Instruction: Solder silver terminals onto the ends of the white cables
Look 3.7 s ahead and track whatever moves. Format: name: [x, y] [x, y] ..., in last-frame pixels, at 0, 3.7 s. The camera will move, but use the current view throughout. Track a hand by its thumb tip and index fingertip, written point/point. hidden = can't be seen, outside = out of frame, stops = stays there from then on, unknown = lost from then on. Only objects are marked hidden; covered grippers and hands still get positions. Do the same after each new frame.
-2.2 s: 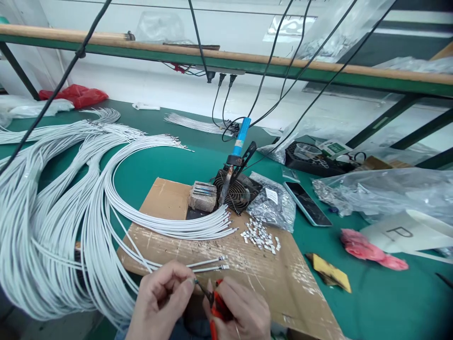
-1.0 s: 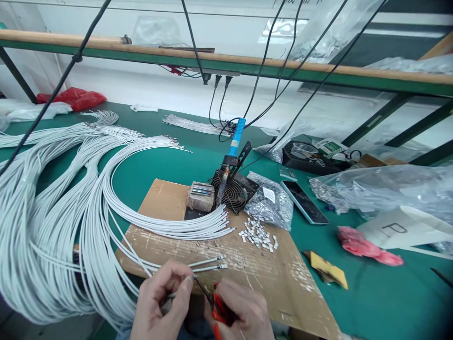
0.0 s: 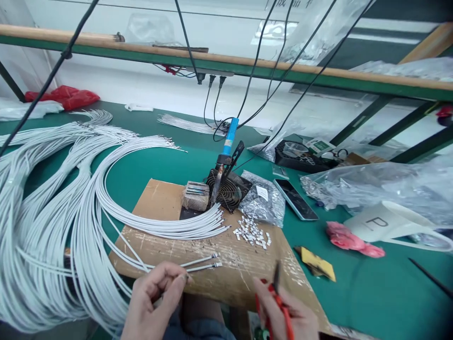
red-handled scissors: [275, 297] [356, 229]
white cable: [173, 283] [200, 233]
left hand: [180, 270]/[183, 285] [212, 219]/[205, 236]
right hand: [253, 280]/[258, 307] [211, 229]/[206, 233]

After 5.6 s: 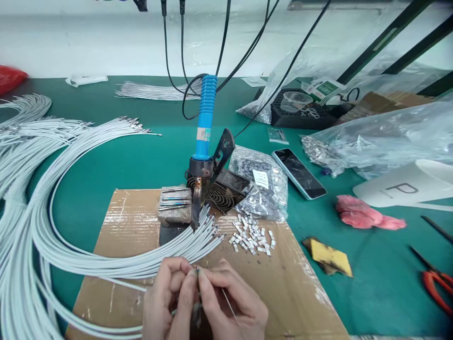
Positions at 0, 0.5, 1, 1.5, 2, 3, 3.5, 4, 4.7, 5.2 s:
white cable: [180, 288] [178, 289] [175, 279] [175, 279] [175, 283] [179, 282] [176, 275] [171, 258] [173, 252] [173, 248]
thin solder wire: [232, 310] [236, 300] [282, 289] [273, 297] [278, 300] [261, 300] [254, 293] [247, 283] [238, 270] [239, 267]
small silver terminal: hidden hidden hidden [230, 250] [233, 250] [204, 273] [206, 266] [195, 245] [198, 237] [197, 234]
right hand: [199, 271]/[193, 281] [206, 266]/[210, 294] [242, 244]/[241, 252] [234, 249]/[232, 253] [234, 251]/[233, 253] [206, 267]/[203, 276] [227, 256]/[209, 254] unknown

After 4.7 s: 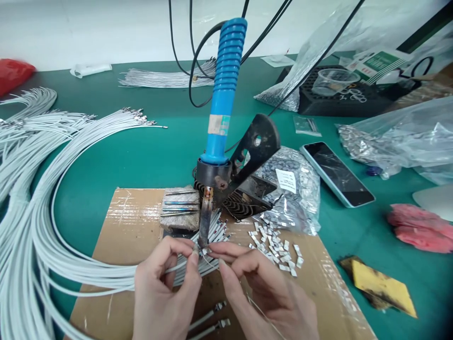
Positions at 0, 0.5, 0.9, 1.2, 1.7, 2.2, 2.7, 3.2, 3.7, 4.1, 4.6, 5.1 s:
right hand: [222, 260]/[225, 287] [219, 257]/[225, 283] [220, 255]/[224, 282] [219, 257]/[224, 282] [218, 256]/[223, 282] [219, 257]/[222, 281] [218, 257]/[222, 279] stops

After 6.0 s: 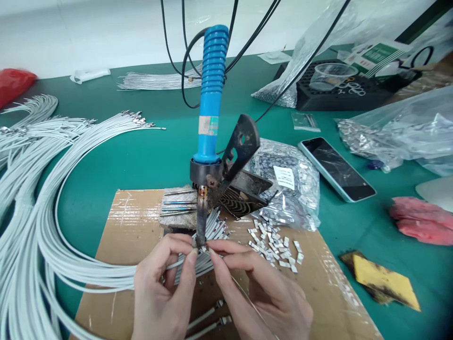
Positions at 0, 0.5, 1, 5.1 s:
white cable: [174, 265] [174, 265] [176, 279] outside
thin solder wire: [249, 301] [249, 303] [260, 307] outside
small silver terminal: [202, 249] [202, 250] [204, 265] [223, 334]
left hand: [198, 249]/[198, 262] [198, 248]/[196, 260] [195, 265]/[196, 280] [226, 332]/outside
right hand: [215, 255]/[216, 272] [214, 256]/[212, 273] [234, 257]/[234, 271] [226, 336]/outside

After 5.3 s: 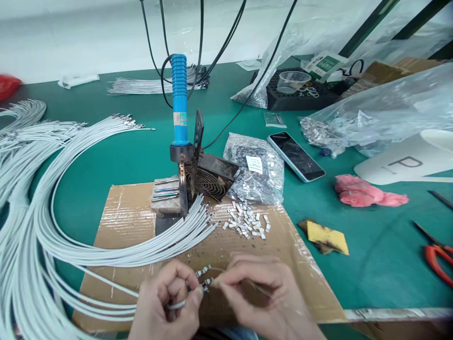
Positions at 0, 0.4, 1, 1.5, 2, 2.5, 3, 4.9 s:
red-handled scissors: [437, 252] [437, 252] [329, 293] [255, 321] [217, 323] [218, 322] [218, 326] [208, 325]
white cable: [176, 305] [175, 309] [180, 301] [169, 310] [163, 314] [166, 314] [167, 319] [172, 317]
thin solder wire: [251, 284] [240, 301] hidden hidden [247, 326] [246, 323] [246, 326] [230, 319]
small silver terminal: [207, 287] [200, 276] hidden hidden hidden hidden hidden hidden
left hand: [205, 285]/[195, 296] [213, 286]/[195, 301] [201, 276]/[190, 289] [198, 286]/[186, 298] [185, 292]/[181, 305] [186, 291]/[182, 305] [187, 293]/[182, 308] [185, 294]/[191, 303]
right hand: [216, 276]/[215, 294] [199, 280]/[218, 309] unknown

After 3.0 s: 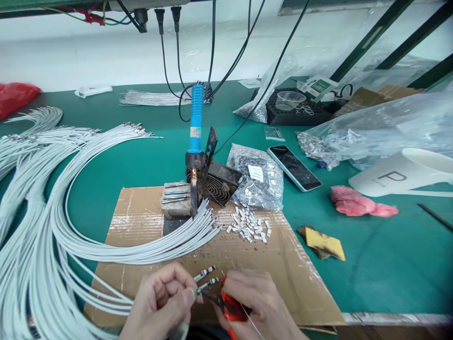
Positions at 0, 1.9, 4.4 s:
red-handled scissors: [229, 308] [220, 306] [396, 245]
white cable: [181, 304] [186, 304] [189, 292]
thin solder wire: [251, 321] [236, 315] [242, 309]
left hand: [201, 279]/[193, 300] [198, 282]/[201, 296] [206, 266]/[199, 286]
right hand: [225, 300]/[245, 318] [222, 279]/[229, 308] [212, 277]/[202, 279]

